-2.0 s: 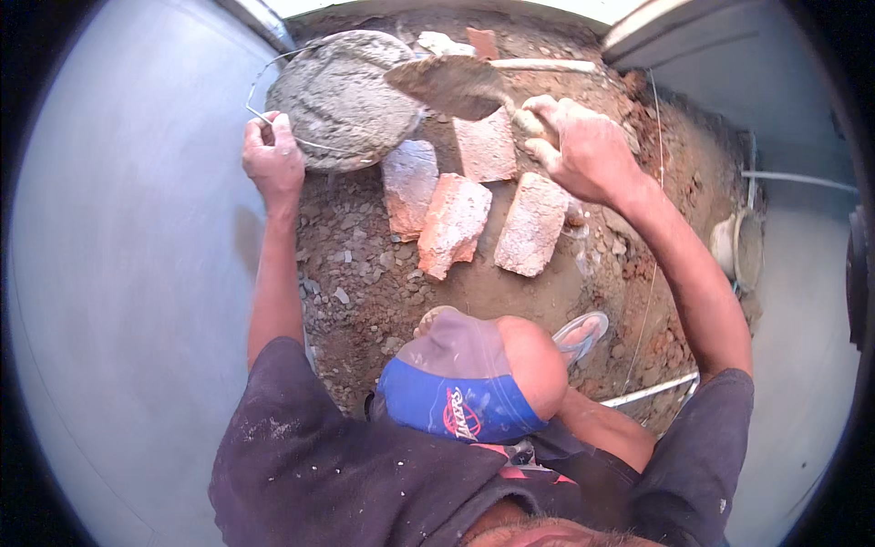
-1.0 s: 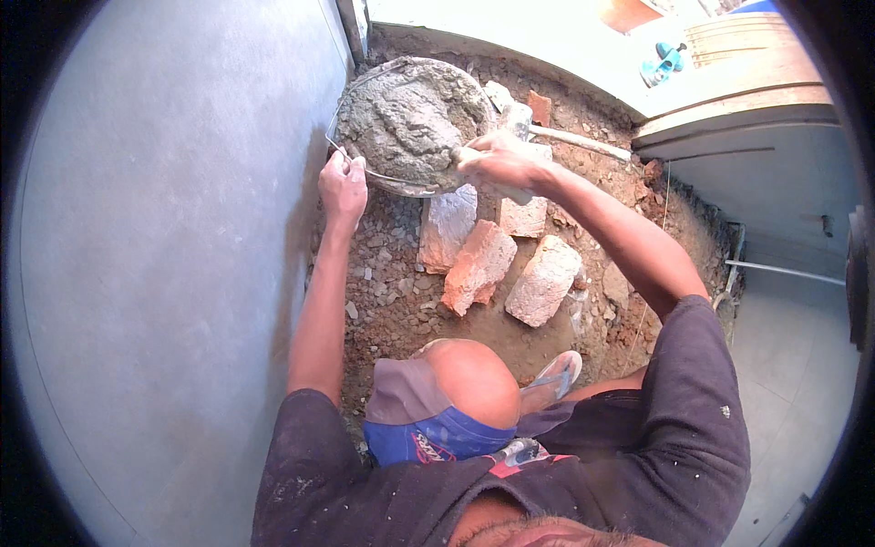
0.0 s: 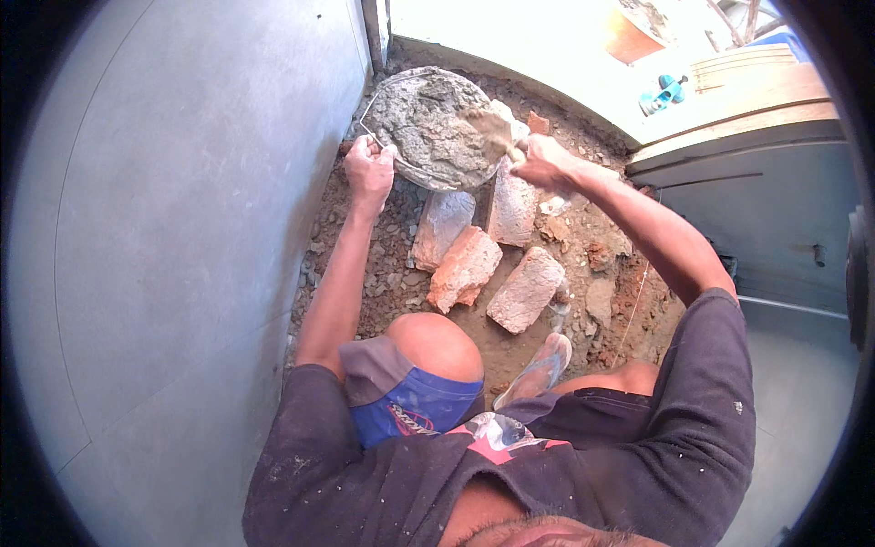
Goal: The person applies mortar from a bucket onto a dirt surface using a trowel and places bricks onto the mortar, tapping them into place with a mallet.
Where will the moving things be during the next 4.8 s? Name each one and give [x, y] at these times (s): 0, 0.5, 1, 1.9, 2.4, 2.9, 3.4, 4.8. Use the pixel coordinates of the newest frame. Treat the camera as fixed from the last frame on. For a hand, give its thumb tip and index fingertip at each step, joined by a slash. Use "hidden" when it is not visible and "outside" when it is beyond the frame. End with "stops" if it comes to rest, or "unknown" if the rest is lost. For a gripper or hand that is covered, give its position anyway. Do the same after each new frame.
mortar bucket with wire handle: [435, 129] [457, 122] [454, 129] [422, 132] [403, 129] [398, 128] [525, 145] [525, 145]
trowel with wooden handle: [492, 133] [479, 162] [526, 150] [685, 245] [702, 274] [693, 250] [663, 259] [686, 282]
left hand: [392, 149]/[386, 142] [422, 144]/[413, 133] [404, 148]/[391, 134] [365, 157]/[360, 152] [346, 146]/[344, 152] [342, 150]/[325, 156] [633, 191]/[627, 179] [572, 254]/[565, 243]
right hand: [515, 168]/[517, 166] [496, 179]/[498, 186] [551, 187]/[547, 186] [677, 291]/[673, 285] [690, 305]/[687, 295] [669, 272]/[682, 267] [657, 285]/[661, 282] [677, 314]/[673, 314]

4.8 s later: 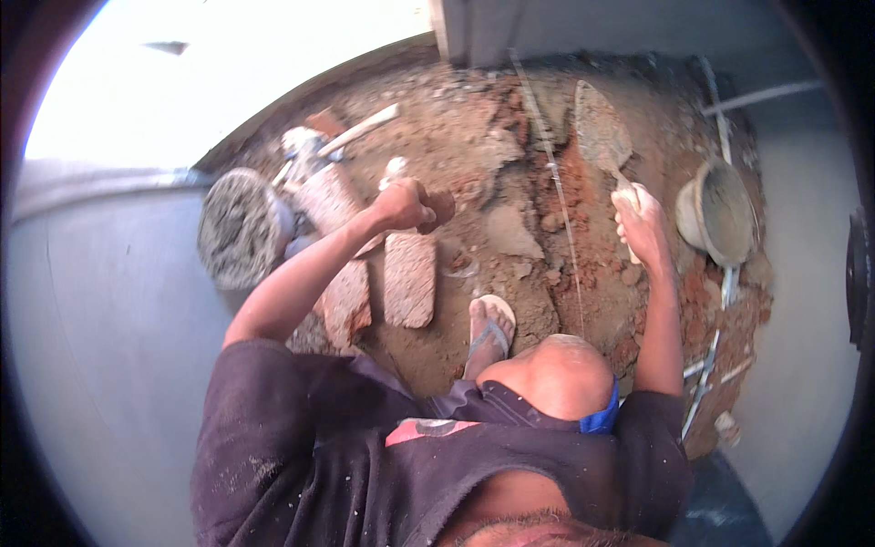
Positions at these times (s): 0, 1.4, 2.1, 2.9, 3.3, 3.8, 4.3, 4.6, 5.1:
trowel with wooden handle: [607, 141] [220, 206] [264, 233] [276, 201] [266, 240] [265, 188] [577, 79] [578, 73] [555, 97]
small reddish-brown brick fragment: [436, 209] [393, 218] stops
left hand: [429, 215]/[422, 206] [211, 238]/[216, 237] [212, 236]/[218, 237] [214, 233]/[219, 236] [212, 234]/[217, 238] [206, 240]/[212, 237] [203, 247]/[209, 243] [200, 250]/[205, 246] [197, 257]/[202, 254]
right hand: [614, 196]/[618, 192] [240, 172]/[231, 179] [285, 245]/[291, 237] [288, 213]/[308, 209] [282, 246]/[294, 242] [307, 213]/[317, 213] [566, 143]/[581, 120] [576, 124]/[585, 108] [576, 124]/[579, 125]

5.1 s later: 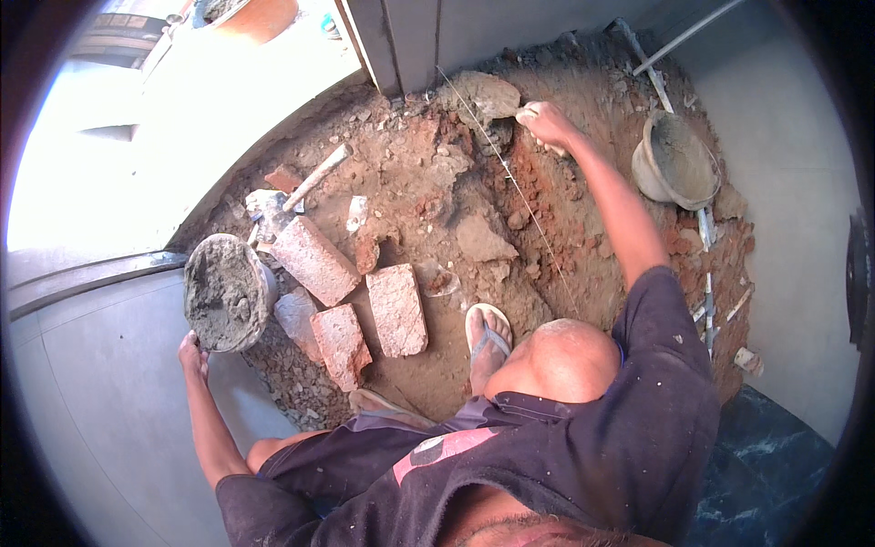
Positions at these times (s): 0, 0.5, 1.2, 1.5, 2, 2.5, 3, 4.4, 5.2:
mortar bucket with wire handle: [228, 293] [228, 293] [229, 290] [231, 285] [240, 271] stops
trowel with wooden handle: [494, 98] [515, 110] [509, 116] [520, 116] [238, 202] [260, 246] [256, 288] [256, 290] [411, 181]
left hand: [191, 330]/[195, 326] [191, 328]/[195, 328] [192, 324]/[196, 328] [193, 322]/[198, 323] [196, 297]/[201, 296] [202, 292]/[206, 295] [201, 291]/[205, 291] [202, 292]/[206, 294] [199, 311]/[204, 307]
right hand: [519, 119]/[523, 119] [539, 126]/[542, 131] [530, 130]/[533, 131] [548, 138]/[556, 135] [297, 178]/[280, 171] [285, 251]/[291, 242] [271, 298]/[280, 288] [281, 298]/[287, 289] [452, 217]/[455, 222]

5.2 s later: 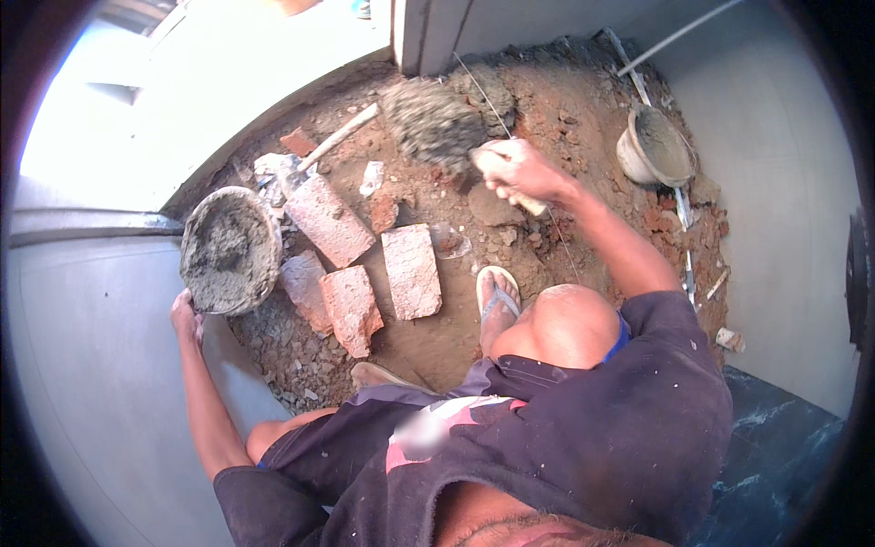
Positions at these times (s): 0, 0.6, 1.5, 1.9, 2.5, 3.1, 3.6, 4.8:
mortar bucket with wire handle: [230, 252] [222, 260] [245, 214] [342, 215] [335, 207] [345, 202] [342, 203] [387, 233]
trowel with wooden handle: [444, 133] [549, 122] [564, 68] [511, 73] [407, 187] [502, 200] [424, 193] [508, 86]
left hand: [186, 288]/[191, 285] [171, 297]/[175, 302] [144, 172]/[164, 182] [293, 157]/[295, 170] [271, 147]/[265, 156] [275, 146]/[271, 153] [277, 150]/[274, 154] [404, 219]/[377, 227]
right hand: [482, 164]/[480, 172] [555, 164]/[562, 148] [560, 151]/[575, 125] [501, 186]/[514, 152] [462, 214]/[457, 192] [531, 242]/[534, 222] [473, 226]/[477, 240] [547, 166]/[548, 144]

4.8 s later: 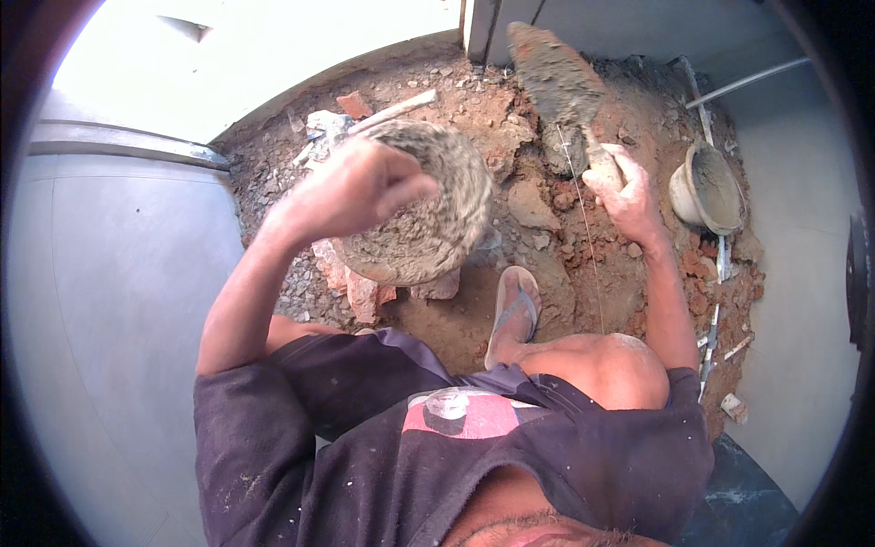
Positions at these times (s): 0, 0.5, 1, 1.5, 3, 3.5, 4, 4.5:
mortar bucket with wire handle: [410, 204] [426, 181] [437, 169] [467, 193] [475, 185] [486, 194] [477, 185] [467, 177]
trowel with wooden handle: [566, 88] [472, 109] [489, 135] [528, 139] [528, 152] [522, 169] [470, 226] [493, 184]
left hand: [429, 194]/[403, 196] [381, 160]/[356, 105] [378, 167]/[374, 164] [429, 180]/[421, 162] [426, 158]/[420, 132] [451, 159]/[442, 132] [442, 149]/[437, 130] [422, 144]/[417, 126]
right hand: [590, 176]/[596, 156] [545, 141]/[531, 116] [543, 166]/[544, 155] [600, 184]/[596, 170] [584, 215]/[572, 191] [591, 229]/[575, 211] [492, 262]/[485, 242] [571, 224]/[557, 206]

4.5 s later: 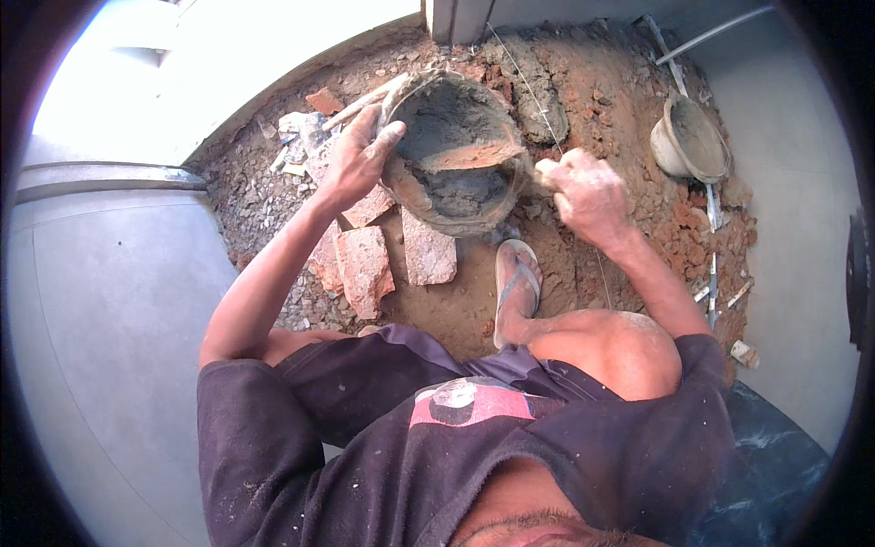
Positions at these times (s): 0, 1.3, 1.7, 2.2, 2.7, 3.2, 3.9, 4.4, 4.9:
mortar bucket with wire handle: [451, 153] [467, 157] [468, 161] [460, 169] [458, 157] [457, 161] [467, 170] [467, 164] [469, 162]
trowel with wooden handle: [479, 157] [490, 144] [524, 184] [469, 225] [487, 152] [474, 140] [471, 183] [481, 194] [500, 167]
left hand: [401, 126]/[393, 110] [434, 126]/[421, 110] [419, 130]/[411, 112] [417, 141]/[408, 122] [406, 134]/[398, 117] [406, 141]/[399, 118] [431, 140]/[423, 117] [430, 131]/[421, 110] [425, 128]/[420, 113]
right hand: [563, 186]/[547, 170] [556, 184]/[549, 164] [557, 217]/[556, 207] [510, 263]/[497, 253] [558, 197]/[545, 170] [563, 167]/[546, 159] [529, 214]/[523, 199] [559, 211]/[555, 196] [560, 206]/[546, 185]

